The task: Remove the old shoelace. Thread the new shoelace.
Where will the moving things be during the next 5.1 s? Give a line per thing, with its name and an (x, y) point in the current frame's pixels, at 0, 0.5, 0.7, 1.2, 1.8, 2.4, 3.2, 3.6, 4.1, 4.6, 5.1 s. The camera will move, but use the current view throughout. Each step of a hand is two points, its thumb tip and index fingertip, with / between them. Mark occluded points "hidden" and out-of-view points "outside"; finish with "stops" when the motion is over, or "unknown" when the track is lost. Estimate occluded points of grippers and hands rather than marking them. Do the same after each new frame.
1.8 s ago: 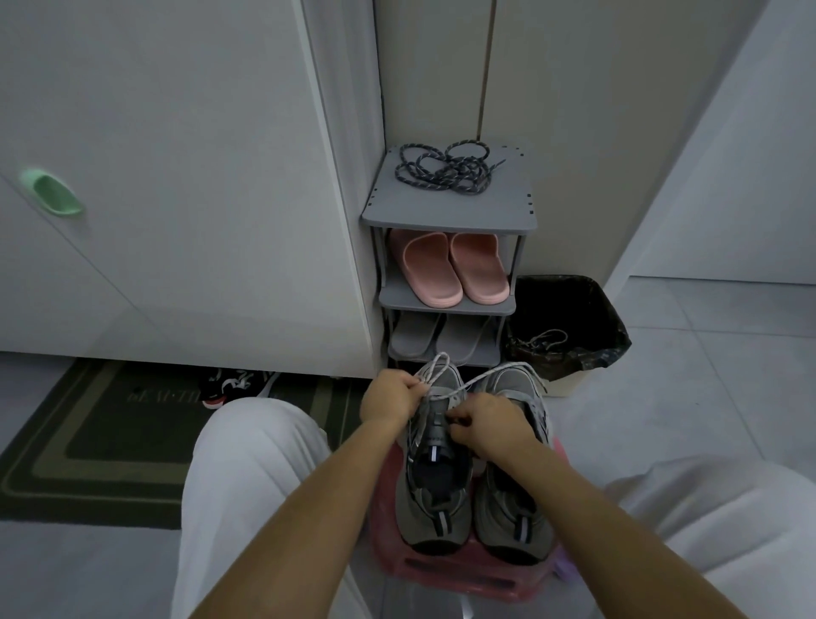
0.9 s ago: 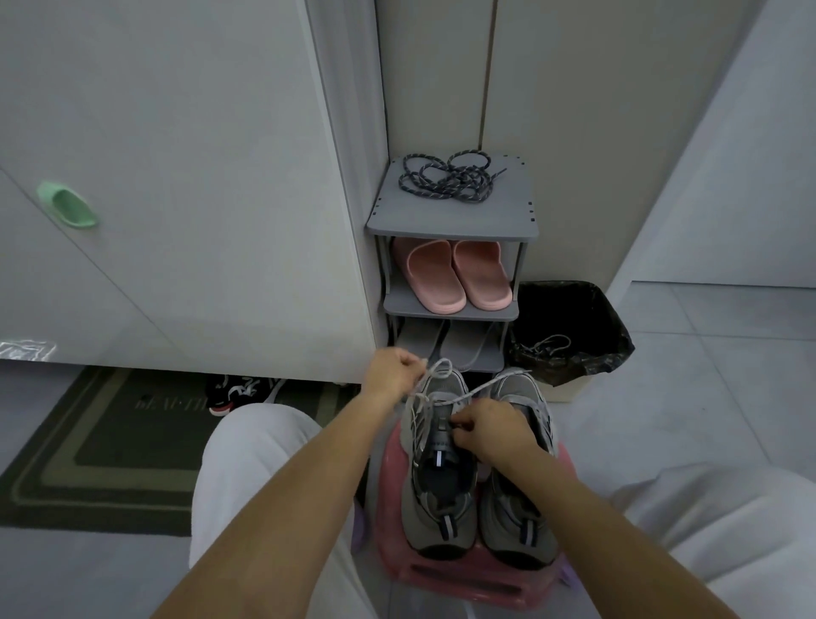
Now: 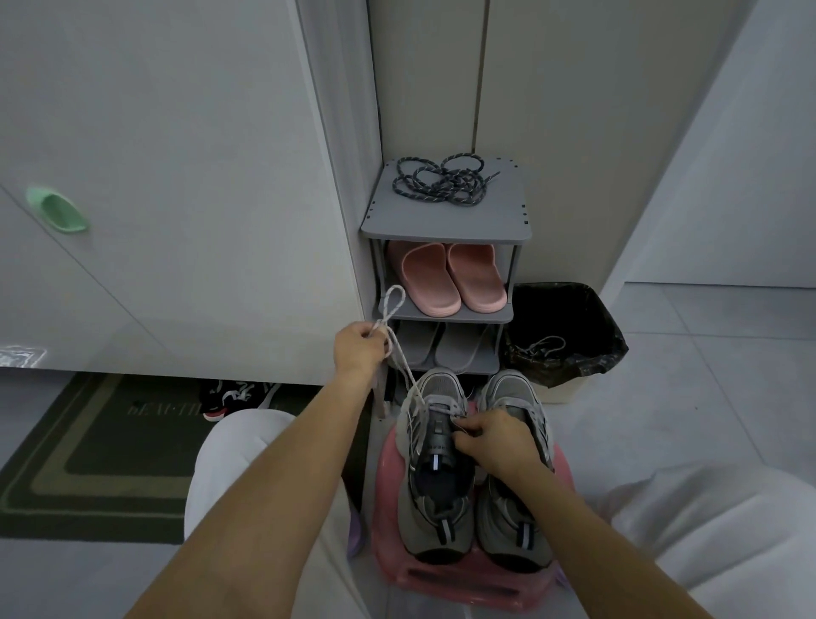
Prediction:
white shoelace: (391, 332) (435, 382) (439, 384) (398, 333) (431, 243) (422, 229) (525, 233) (548, 243) (593, 305) (542, 344) (542, 344)
left hand: (380, 327)/(387, 332) (443, 395)/(425, 406) (425, 385)/(418, 395) (395, 335)/(403, 341) (416, 247)/(420, 249) (396, 205)/(397, 209) (534, 209)/(530, 209) (558, 255)/(543, 245) (477, 297)/(463, 281) (441, 259)/(428, 248) (420, 182)/(420, 182)
right hand: (454, 432)/(451, 417) (454, 432)/(450, 416) (454, 430)/(451, 416) (456, 430)/(452, 418) (418, 323)/(440, 286) (509, 294)/(509, 301) (568, 209)/(555, 239) (538, 227)/(542, 234) (607, 274)/(609, 275) (571, 235)/(595, 223) (480, 182)/(484, 184)

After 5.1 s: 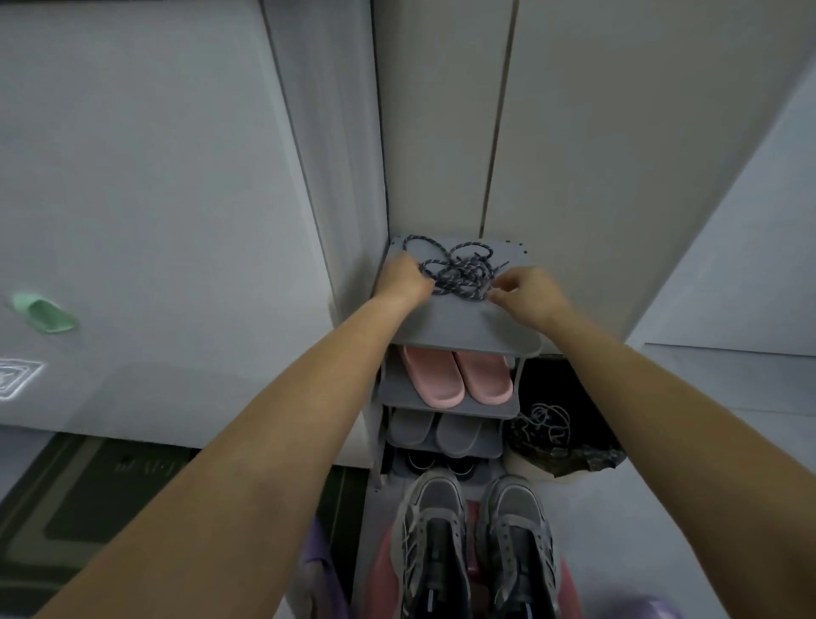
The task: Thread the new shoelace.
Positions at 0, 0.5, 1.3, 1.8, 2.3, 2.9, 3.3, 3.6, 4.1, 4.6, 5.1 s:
dark speckled shoelace: (449, 268) (454, 254) (441, 172) (424, 216) (425, 193) (507, 372) (489, 451) (444, 498) (495, 492) (481, 486) (475, 484)
left hand: (425, 280)/(426, 285) (464, 216)/(462, 219) (461, 195)/(458, 205) (404, 168)/(413, 184) (404, 221)/(402, 224) (506, 361)/(503, 362) (459, 428)/(454, 439) (447, 465)/(448, 472) (468, 498)/(467, 473) (526, 541)/(524, 527) (526, 532)/(527, 527)
right hand: (489, 288)/(492, 285) (470, 249)/(480, 223) (456, 158)/(449, 161) (473, 293)/(478, 303) (484, 127)/(475, 119) (519, 349)/(521, 344) (575, 526)/(598, 546) (605, 533)/(608, 547) (560, 527)/(564, 525) (548, 526)/(551, 537) (537, 534)/(537, 539)

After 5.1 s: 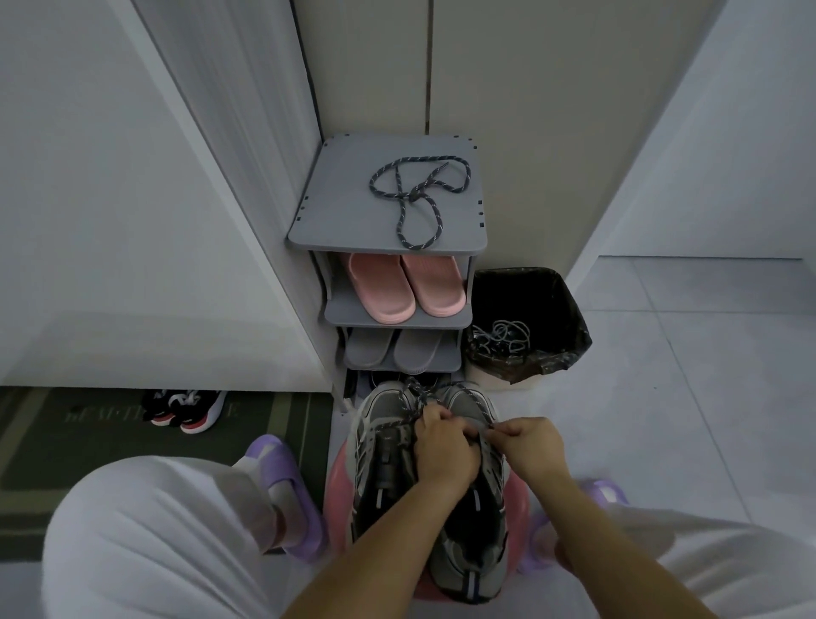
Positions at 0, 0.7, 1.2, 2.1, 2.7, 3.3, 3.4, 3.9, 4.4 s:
dark speckled shoelace: (426, 392) (426, 391) (426, 401) (427, 393) (422, 418) (440, 412) (438, 407) (448, 417) (444, 424)
left hand: (474, 430)/(476, 426) (468, 424)/(459, 419) (377, 413)/(373, 419) (440, 434)/(449, 419) (333, 432)/(339, 436) (451, 433)/(456, 424) (464, 440)/(469, 427) (403, 432)/(418, 429) (393, 430)/(388, 433)
right hand: (486, 431)/(486, 436) (475, 479)/(490, 468) (496, 470)/(484, 462) (490, 471)/(493, 435) (498, 468)/(487, 441) (497, 470)/(487, 433) (496, 470)/(482, 439) (495, 470)/(479, 448) (489, 433)/(487, 444)

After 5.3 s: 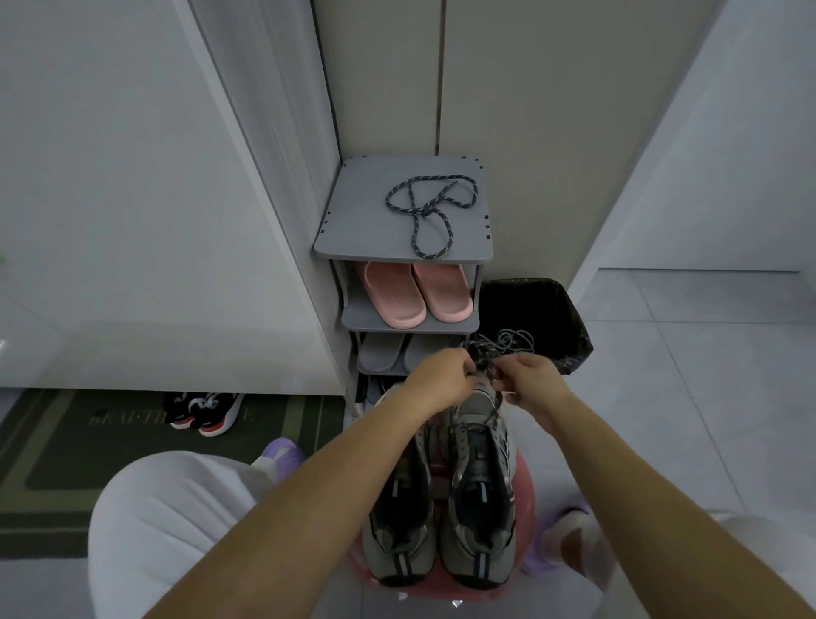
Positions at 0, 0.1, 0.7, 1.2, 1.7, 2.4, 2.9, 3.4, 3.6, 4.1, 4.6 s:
dark speckled shoelace: (482, 357) (482, 350) (443, 304) (449, 337) (439, 419) (461, 402) (459, 400) (463, 407) (459, 408) (461, 409) (459, 400)
left hand: (477, 374)/(470, 363) (481, 373)/(475, 368) (414, 306)/(420, 319) (383, 394)/(381, 406) (410, 414)/(406, 416) (453, 407)/(450, 406) (447, 405)/(446, 408) (456, 418)/(455, 408) (455, 420)/(451, 409) (469, 418)/(449, 416) (457, 422)/(450, 425)
right hand: (498, 362)/(494, 370) (489, 348)/(488, 358) (464, 309)/(468, 314) (496, 316)/(490, 324) (488, 410)/(481, 416) (485, 425)/(483, 440) (473, 430)/(472, 445) (475, 426)/(464, 422) (482, 431)/(469, 425) (465, 430)/(460, 425) (475, 433)/(466, 424)

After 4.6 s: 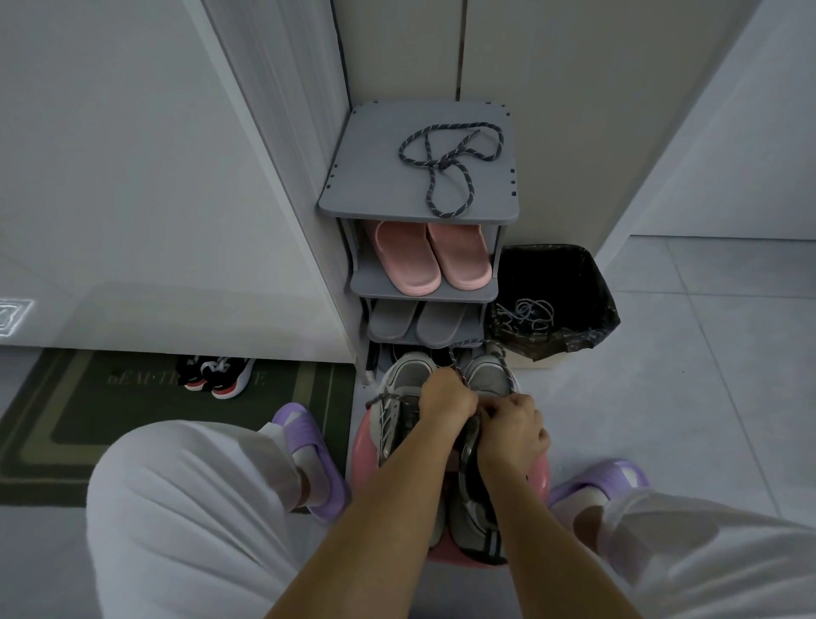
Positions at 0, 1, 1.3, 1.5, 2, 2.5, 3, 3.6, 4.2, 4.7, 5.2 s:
dark speckled shoelace: (473, 373) (494, 399) (477, 393) (480, 392) (497, 402) (492, 398) (492, 394) (505, 399) (499, 404) (516, 412) (517, 405)
left hand: (470, 395)/(463, 398) (478, 393)/(472, 402) (487, 407)/(478, 397) (486, 406)/(472, 378) (482, 407)/(467, 376) (479, 409)/(464, 378) (481, 407)/(467, 391) (470, 406)/(462, 409) (472, 400)/(464, 404) (447, 407)/(436, 409) (426, 387)/(425, 377)
right hand: (489, 407)/(480, 398) (548, 408)/(552, 401) (490, 394)/(488, 389) (500, 387)/(501, 386) (542, 400)/(546, 397) (538, 389)/(541, 394) (510, 395)/(517, 387) (576, 396)/(569, 408) (542, 402)/(544, 422) (569, 439)/(580, 454) (592, 395)/(587, 397)

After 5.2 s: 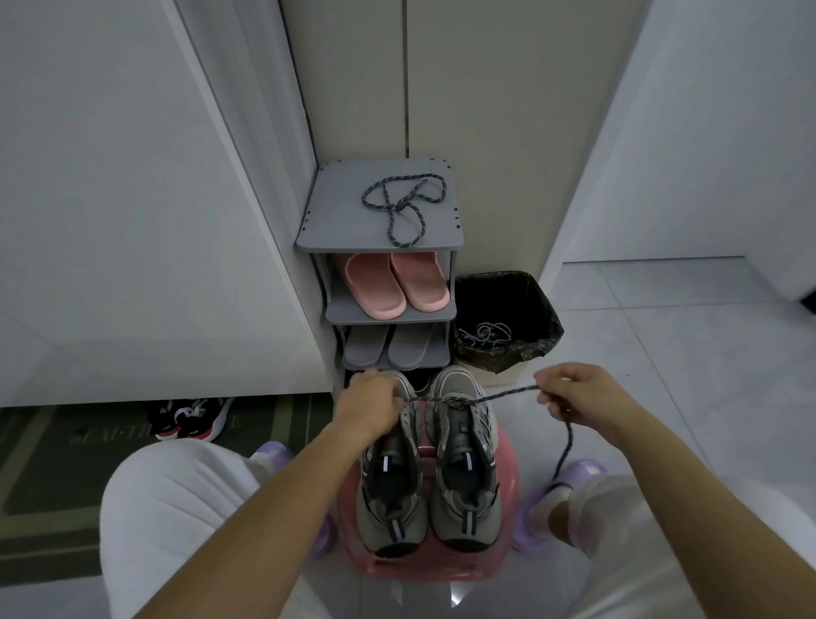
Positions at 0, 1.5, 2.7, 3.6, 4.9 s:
dark speckled shoelace: (479, 400) (481, 404) (476, 405) (474, 407) (444, 402)
left hand: (401, 395)/(399, 387) (478, 393)/(462, 410) (471, 414)/(468, 405) (472, 416)/(469, 405) (347, 428)/(347, 434)
right hand: (537, 380)/(534, 383) (486, 403)/(478, 404) (491, 392)/(484, 400) (486, 396)/(480, 402) (480, 434)/(483, 442)

